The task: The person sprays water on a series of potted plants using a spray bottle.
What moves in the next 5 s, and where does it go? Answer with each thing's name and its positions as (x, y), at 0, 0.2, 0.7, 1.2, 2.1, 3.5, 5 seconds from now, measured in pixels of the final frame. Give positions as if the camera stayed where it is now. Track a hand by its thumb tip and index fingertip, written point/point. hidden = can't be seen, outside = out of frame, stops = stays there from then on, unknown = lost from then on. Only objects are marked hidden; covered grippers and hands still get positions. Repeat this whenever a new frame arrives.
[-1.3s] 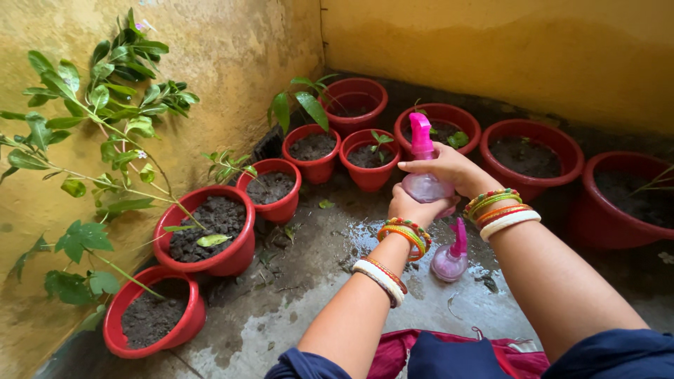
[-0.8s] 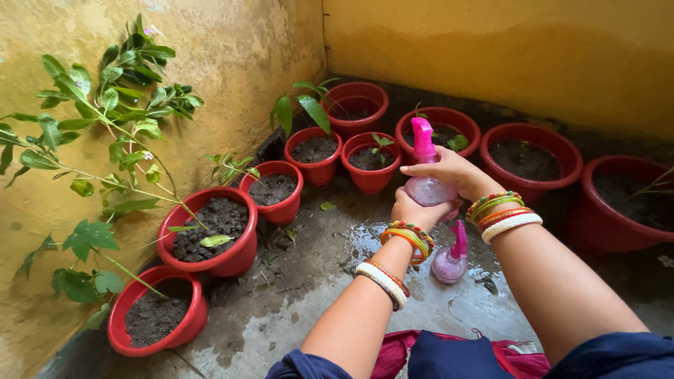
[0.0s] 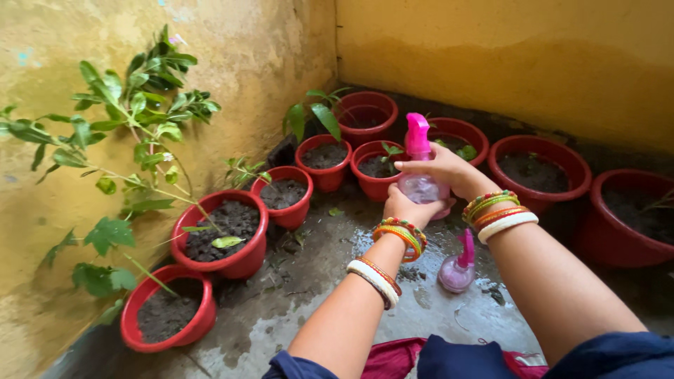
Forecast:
clear spray bottle with pink nozzle: (420, 166) (401, 154) (366, 136) (366, 137) (356, 147) (287, 192) (297, 198)
left hand: (452, 204)/(402, 188) (434, 194)/(384, 178) (396, 174)/(350, 160) (399, 174)/(351, 162) (392, 185)/(338, 174) (324, 222)/(281, 217) (334, 225)/(286, 223)
right hand: (400, 166)/(410, 158) (379, 157)/(391, 146) (344, 136)/(354, 128) (342, 139)/(351, 130) (331, 152)/(342, 138) (266, 199)/(276, 183) (273, 204)/(284, 190)

